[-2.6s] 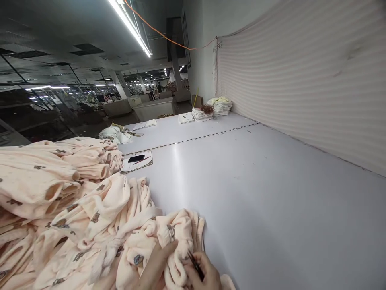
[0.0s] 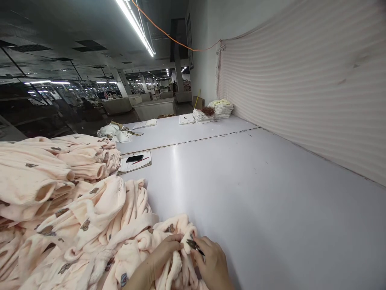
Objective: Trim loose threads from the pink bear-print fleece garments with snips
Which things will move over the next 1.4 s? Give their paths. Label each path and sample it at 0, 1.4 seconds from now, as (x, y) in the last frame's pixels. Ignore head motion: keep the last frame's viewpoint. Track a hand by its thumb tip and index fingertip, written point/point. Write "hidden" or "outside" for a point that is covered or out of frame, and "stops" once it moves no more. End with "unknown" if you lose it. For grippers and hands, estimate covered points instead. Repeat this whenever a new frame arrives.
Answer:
black thread snips: (195, 246) (184, 249)
pink bear-print fleece garment: (166, 254) (154, 258)
left hand: (185, 247)/(188, 240) (171, 253)/(167, 243)
right hand: (197, 248)/(191, 238) (182, 251)/(176, 244)

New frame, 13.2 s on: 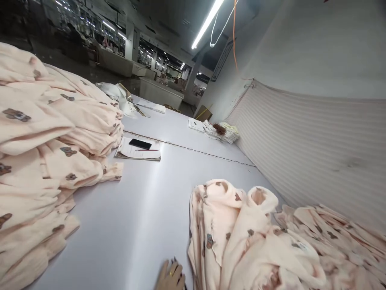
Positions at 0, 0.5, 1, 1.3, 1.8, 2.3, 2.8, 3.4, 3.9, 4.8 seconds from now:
black thread snips: (175, 263) (150, 262) (97, 261) outside outside outside outside outside outside outside
bunch of pink bear-print fleece garments: hidden hidden hidden (194, 287) outside outside outside outside outside outside

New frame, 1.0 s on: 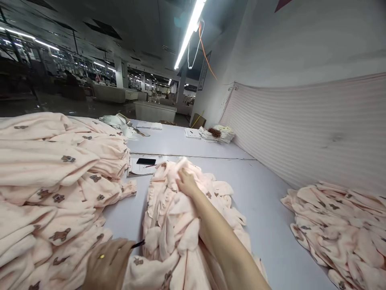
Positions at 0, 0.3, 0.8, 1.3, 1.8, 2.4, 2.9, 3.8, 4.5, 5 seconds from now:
black thread snips: (138, 244) (174, 256) (220, 268) outside outside outside outside outside outside outside
bunch of pink bear-print fleece garments: hidden (202, 241) (215, 253) (216, 273) (208, 273) (212, 273) (217, 273) (213, 268) (212, 269) (212, 263)
left hand: (124, 258)/(133, 248) (159, 260)/(173, 252) (158, 284)/(154, 256) outside outside outside outside unknown

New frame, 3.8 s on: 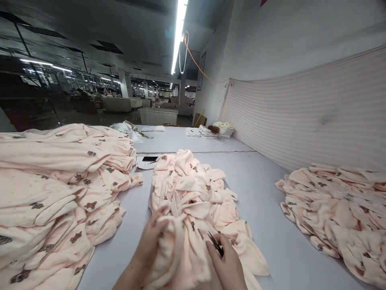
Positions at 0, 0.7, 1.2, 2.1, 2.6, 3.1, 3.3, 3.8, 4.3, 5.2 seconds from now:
black thread snips: (216, 244) (219, 244) (203, 244) (197, 232) (209, 233) (226, 245) (214, 248) (202, 245) (194, 243) (198, 223)
bunch of pink bear-print fleece garments: (192, 217) (191, 218) (190, 214) (191, 208) (192, 211) (193, 214) (190, 216) (190, 215) (191, 213) (191, 211)
right hand: (209, 244)/(210, 246) (213, 243)/(212, 244) (199, 245)/(195, 240) (195, 231)/(193, 228) (206, 231)/(204, 233) (216, 243)/(214, 245) (211, 246)/(209, 242) (199, 245)/(196, 241) (190, 241)/(188, 236) (193, 223)/(193, 225)

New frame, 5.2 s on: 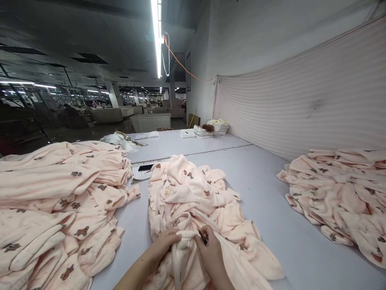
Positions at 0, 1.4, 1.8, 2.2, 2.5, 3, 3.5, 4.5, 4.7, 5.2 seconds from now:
black thread snips: (202, 235) (215, 246) (225, 247) (215, 266) (217, 236) (199, 250) (189, 251) (191, 247) (187, 250) (193, 250)
bunch of pink bear-print fleece garments: (193, 222) (193, 222) (193, 222) (194, 222) (190, 218) (185, 221) stops
left hand: (181, 239)/(186, 241) (178, 225)/(180, 231) (191, 237)/(192, 239) (176, 213)/(175, 214) (160, 191)/(157, 195) (183, 247)/(182, 251) (174, 245)/(180, 246) (172, 237)/(170, 245) (173, 237)/(171, 247) (175, 240)/(175, 248)
right hand: (197, 236)/(197, 238) (210, 242)/(210, 244) (217, 246)/(214, 247) (207, 259)/(208, 252) (212, 232)/(210, 232) (192, 247)/(190, 246) (185, 250)/(181, 245) (184, 246)/(182, 245) (183, 249)/(181, 243) (187, 248)/(184, 248)

